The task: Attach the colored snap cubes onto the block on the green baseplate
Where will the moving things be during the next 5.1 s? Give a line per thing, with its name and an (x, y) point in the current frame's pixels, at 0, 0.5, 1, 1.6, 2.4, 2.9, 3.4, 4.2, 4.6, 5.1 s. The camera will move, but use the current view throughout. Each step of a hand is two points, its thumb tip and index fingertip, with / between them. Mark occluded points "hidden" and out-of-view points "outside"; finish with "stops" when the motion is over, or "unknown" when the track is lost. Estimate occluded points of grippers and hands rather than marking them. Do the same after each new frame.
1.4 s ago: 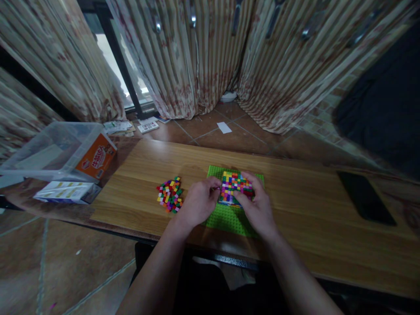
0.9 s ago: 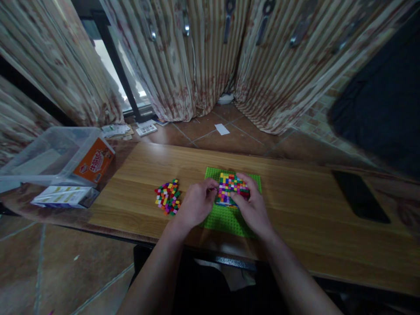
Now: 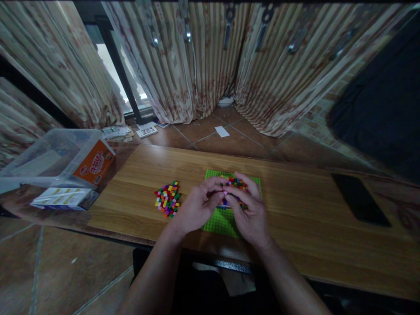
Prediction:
pink snap cube: (225, 193) (229, 199) (226, 200) (227, 200) (228, 199) (226, 202) hidden hidden hidden hidden
left hand: (226, 196)/(232, 185) (213, 188)/(216, 188) (217, 191)/(221, 193) (224, 196)/(223, 185) (223, 196)/(224, 184) (218, 185)/(216, 179) (225, 191)/(225, 174) (229, 188)/(231, 185) (234, 187)/(238, 186) (234, 185)/(238, 184)
right hand: (229, 196)/(222, 189) (232, 201)/(228, 200) (229, 201)/(227, 201) (229, 200)/(229, 201) (228, 200)/(229, 201) (224, 205)/(237, 179) (243, 184)/(245, 175) (240, 186)/(239, 186) (237, 187)/(236, 189) (239, 187)/(235, 187)

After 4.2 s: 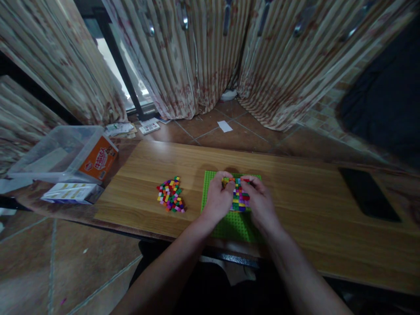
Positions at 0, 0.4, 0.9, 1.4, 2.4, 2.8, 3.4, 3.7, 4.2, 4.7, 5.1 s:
left hand: (231, 183)/(233, 179) (235, 181)/(239, 181) (236, 180)/(239, 179) (234, 172)/(237, 176) (237, 189)/(236, 182) (235, 197)/(237, 183) (233, 192)/(237, 183) (234, 191)/(237, 182) (234, 187)/(236, 183) stops
right hand: (241, 181)/(241, 180) (238, 182)/(237, 184) (240, 182)/(236, 181) (259, 175)/(246, 177) (246, 182)/(242, 182) (246, 182)/(241, 183) (235, 189)/(235, 181) stops

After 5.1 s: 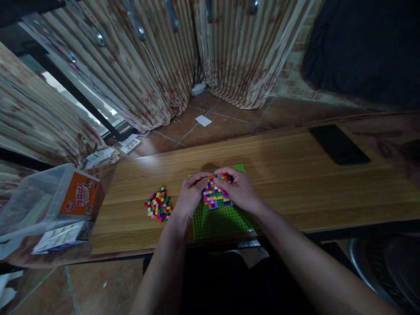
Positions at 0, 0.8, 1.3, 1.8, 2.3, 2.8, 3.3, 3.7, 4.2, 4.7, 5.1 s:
green snap cube: hidden hidden hidden hidden hidden (193, 181) (205, 181) (205, 182) (227, 169) (230, 176) (218, 191)
orange snap cube: hidden hidden hidden hidden hidden (191, 186) (198, 187) (199, 190) (192, 189) stops
left hand: (212, 180)/(216, 178) (214, 178)/(217, 180) (188, 175)/(192, 173) (162, 190)/(166, 188) (161, 189)/(166, 189) (190, 178)/(191, 174) (202, 181)/(201, 175) (203, 182)/(204, 177) (196, 180)/(196, 175) (195, 176)/(192, 174) (198, 176)/(197, 175)
right hand: (214, 180)/(213, 176) (216, 177)/(214, 174) (214, 174)/(214, 174) (215, 173)/(215, 175) (214, 174)/(214, 175) (214, 179)/(209, 175) (207, 186)/(201, 179) (205, 187)/(201, 185) (227, 174)/(225, 171) (231, 179)/(227, 176) (225, 195)/(214, 194)

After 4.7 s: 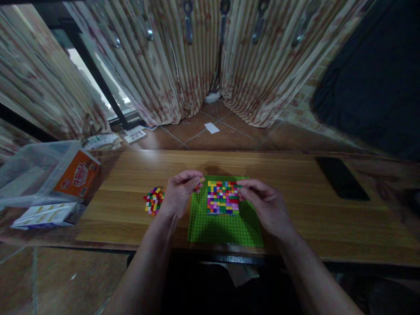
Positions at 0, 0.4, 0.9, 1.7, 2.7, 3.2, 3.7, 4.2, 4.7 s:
green snap cube: (238, 186) (224, 199) (222, 208) stops
left hand: (205, 179)/(202, 177) (207, 180)/(206, 178) (207, 183)/(207, 181) (206, 183)/(208, 183) (206, 184)/(209, 182) (206, 183)/(209, 183) (206, 184)/(209, 183) (206, 183)/(208, 182) (211, 186)/(213, 180)
right hand: (240, 189)/(237, 185) (231, 204)/(221, 201) (223, 208)/(221, 210) (225, 202)/(226, 194) (227, 201)/(227, 180) (226, 202)/(226, 181) stops

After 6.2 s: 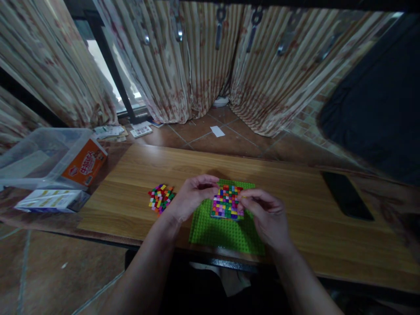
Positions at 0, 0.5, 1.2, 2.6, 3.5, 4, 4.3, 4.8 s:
orange snap cube: (239, 198) (239, 200) (229, 209) hidden hidden hidden hidden hidden
right hand: (242, 200)/(240, 198) (239, 203)/(238, 201) (232, 212)/(226, 212) (233, 206)/(236, 187) stops

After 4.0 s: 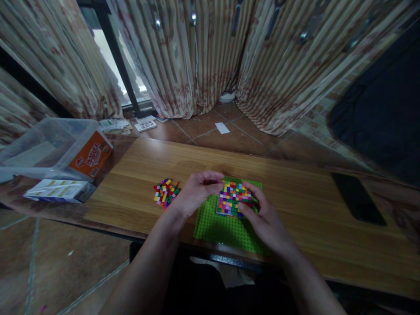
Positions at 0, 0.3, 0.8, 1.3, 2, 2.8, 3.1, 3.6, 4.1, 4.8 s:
purple snap cube: hidden hidden hidden hidden hidden (234, 195) (241, 195) (238, 197) (252, 193) (254, 194)
left hand: (226, 189)/(225, 180) (227, 189)/(225, 180) (227, 189)/(225, 180) (227, 189)/(226, 180) (226, 189)/(227, 179) (237, 195)/(247, 183) (236, 189)/(242, 183) (241, 196)/(242, 189) (238, 190)/(237, 184) (225, 182)/(226, 180)
right hand: (239, 203)/(242, 184) (239, 203)/(242, 184) (237, 203)/(242, 184) (237, 202)/(241, 184) (240, 200)/(241, 184) (231, 201)/(230, 190) (240, 198)/(237, 191) (237, 200)/(234, 195) (250, 196)/(248, 194) (256, 196)/(250, 191)

